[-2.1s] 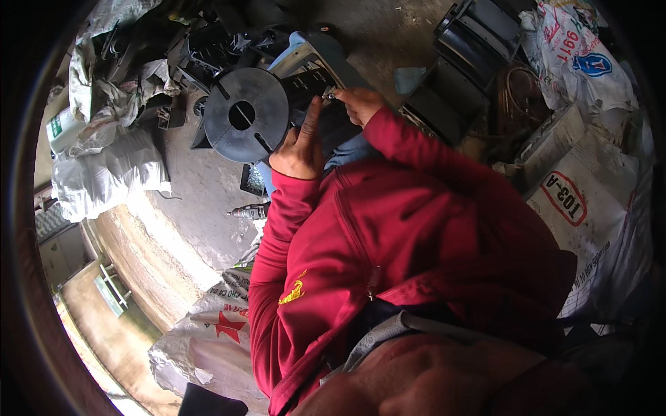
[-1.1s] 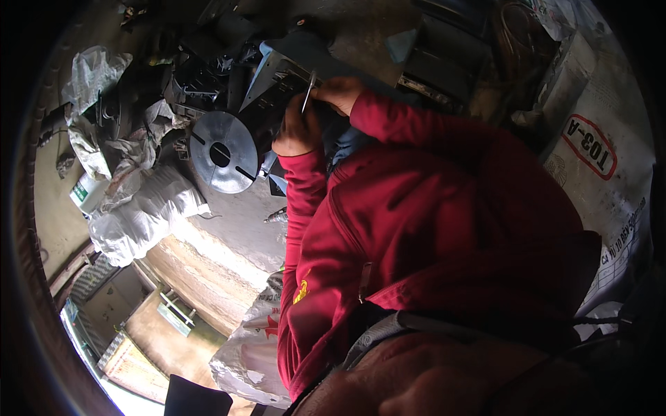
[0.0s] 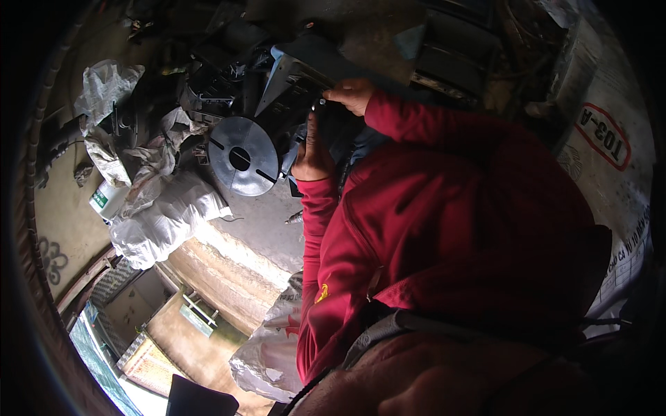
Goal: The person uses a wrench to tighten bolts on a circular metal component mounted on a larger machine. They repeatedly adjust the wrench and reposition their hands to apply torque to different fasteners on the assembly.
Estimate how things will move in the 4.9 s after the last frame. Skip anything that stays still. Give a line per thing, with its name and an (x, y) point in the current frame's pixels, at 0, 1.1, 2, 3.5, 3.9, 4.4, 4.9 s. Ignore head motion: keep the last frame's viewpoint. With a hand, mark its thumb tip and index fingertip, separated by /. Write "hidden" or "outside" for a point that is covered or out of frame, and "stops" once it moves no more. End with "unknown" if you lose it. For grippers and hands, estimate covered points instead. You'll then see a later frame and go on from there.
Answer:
left hand: (312, 144)/(308, 118) (314, 143)/(308, 123) (316, 123)/(302, 116) (306, 141)/(300, 118) (303, 140)/(293, 120) (305, 139)/(292, 118) (309, 141)/(306, 116)
right hand: (321, 96)/(333, 101) (323, 93)/(338, 99) (325, 92)/(338, 101) (320, 92)/(334, 99) (324, 93)/(340, 99) stops

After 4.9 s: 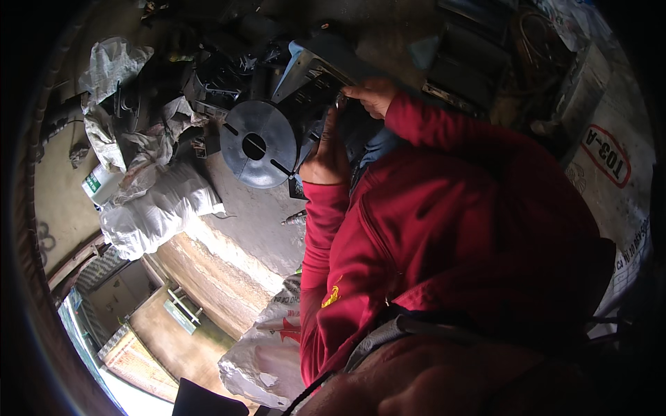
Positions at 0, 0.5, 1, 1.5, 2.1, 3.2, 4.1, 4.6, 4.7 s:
silver combination wrench: (336, 107) (326, 98) (328, 100) (327, 109) (349, 90) (366, 87) (359, 89) (362, 89) (352, 86)
black metal assembly with slotted round disc: (284, 130) (285, 128) (283, 127) (283, 127) (288, 125) (299, 115) (303, 109) (300, 109) (296, 110)
left hand: (322, 136)/(321, 109) (323, 129)/(319, 102) (320, 132)/(318, 105) (324, 133)/(318, 114) (347, 100)/(339, 95) (355, 96)/(348, 87) (353, 99)/(341, 93) stops
right hand: (345, 90)/(360, 99) (343, 88)/(360, 97) (343, 86)/(357, 94) (344, 88)/(359, 95) (353, 83)/(363, 97) (361, 78)/(365, 85) stops

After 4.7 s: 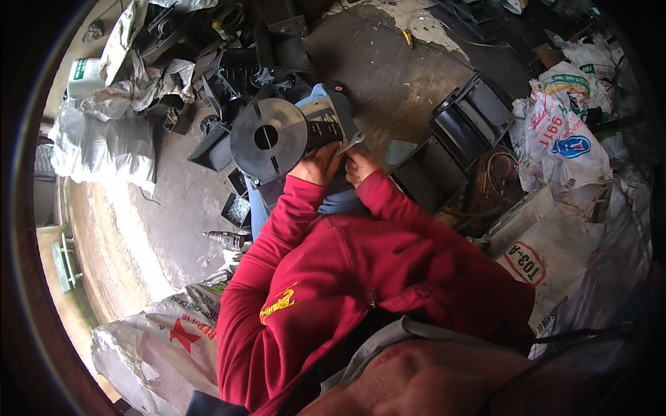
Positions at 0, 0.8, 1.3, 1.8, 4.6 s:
silver combination wrench: (344, 148) (353, 153) (350, 150) (331, 155) (323, 185)
black metal assembly with slotted round disc: (289, 140) (291, 146) (291, 145) (291, 146) (275, 156)
left hand: (339, 157)/(335, 145) (344, 159)/(342, 146) (343, 159)/(340, 145) (325, 167)/(324, 163) (327, 174)/(332, 192)

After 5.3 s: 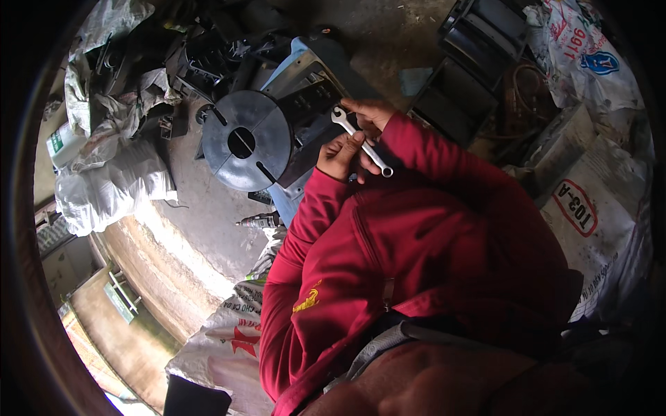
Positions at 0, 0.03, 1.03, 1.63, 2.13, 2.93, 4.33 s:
silver combination wrench: (363, 144) (365, 141) (376, 128) (357, 149) (372, 125) (369, 129) (357, 147)
left hand: (357, 133)/(369, 145) (357, 130)/(370, 143) (360, 116)/(376, 131) (351, 135)/(362, 149) (355, 116)/(370, 131) (356, 116)/(371, 129) (350, 132)/(359, 146)

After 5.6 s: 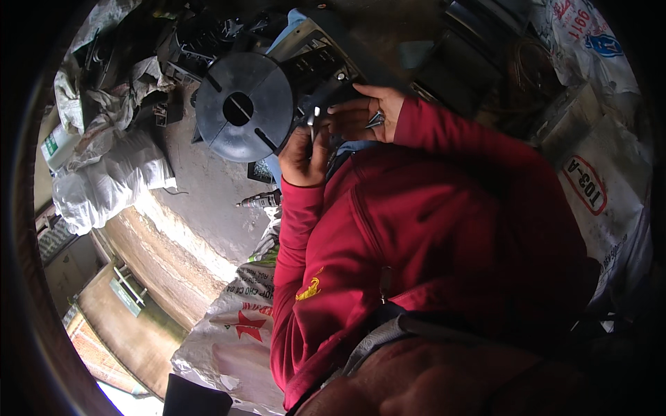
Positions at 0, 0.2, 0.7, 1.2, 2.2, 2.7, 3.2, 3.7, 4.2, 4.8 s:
silver combination wrench: (314, 125) (337, 145) (279, 142) (287, 152) (302, 168) (289, 163) (288, 146) (326, 171) stops
black metal assembly with slotted round disc: (273, 102) (274, 100) (277, 97) (273, 103) (279, 100) (277, 98) (285, 92) (284, 89) (292, 98) (288, 99)
second small metal wrench: (376, 120) (356, 132) hidden hidden hidden hidden hidden hidden hidden (314, 19)
left hand: (326, 135)/(328, 130) (346, 147)/(336, 131) (298, 141)/(284, 136) (292, 122)/(280, 117) (310, 178)/(307, 165) (293, 171)/(289, 167) (290, 180)/(284, 165) (267, 150)/(225, 129) (280, 148)/(240, 108) (283, 146)/(235, 117)
right hand: (357, 82)/(332, 111) (334, 95)/(310, 128) (324, 115)/(317, 122) (320, 111)/(313, 102) (307, 113)/(302, 104) (302, 114)/(303, 105) (305, 112)/(306, 103) (307, 110)/(306, 100) (335, 104)/(332, 94) (316, 25)/(314, 23)

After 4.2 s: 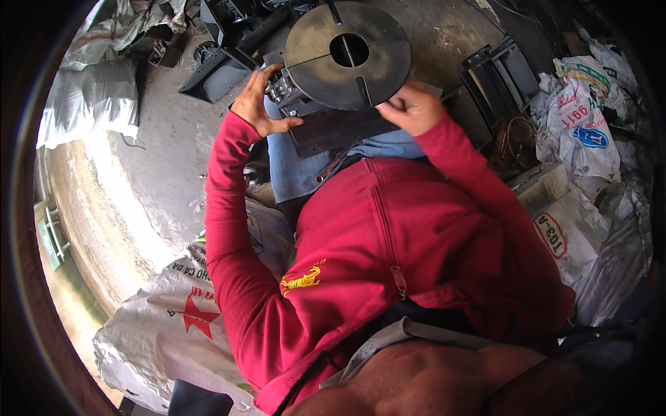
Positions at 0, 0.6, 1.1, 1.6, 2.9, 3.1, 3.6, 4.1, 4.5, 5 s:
silver combination wrench: (331, 168) (331, 168) (331, 168) (331, 168) (331, 168) (290, 154) (309, 134) (319, 112) (313, 111) hidden
black metal assembly with slotted round disc: (341, 78) (334, 78) (329, 85) (337, 72) (348, 73) (339, 75) (329, 77) stops
second small metal wrench: hidden (396, 24) (407, 32) (447, 48) hidden hidden hidden hidden hidden hidden
left hand: (297, 123)/(279, 64) (300, 123)/(272, 68) (294, 120)/(274, 78) (302, 117)/(270, 69) (285, 124)/(257, 99) (301, 151)/(317, 146) (313, 152)/(310, 130) (315, 135)/(315, 107) (328, 109)/(316, 94) (328, 106)/(324, 89)
right hand: (380, 103)/(383, 93) (396, 29)/(391, 27) (405, 37)/(399, 35) (429, 53)/(429, 47) (357, 100)/(360, 93) (352, 101)/(356, 97) (344, 101)/(348, 97) (344, 102)/(346, 95) (345, 105)/(347, 98) (358, 102)/(359, 88)

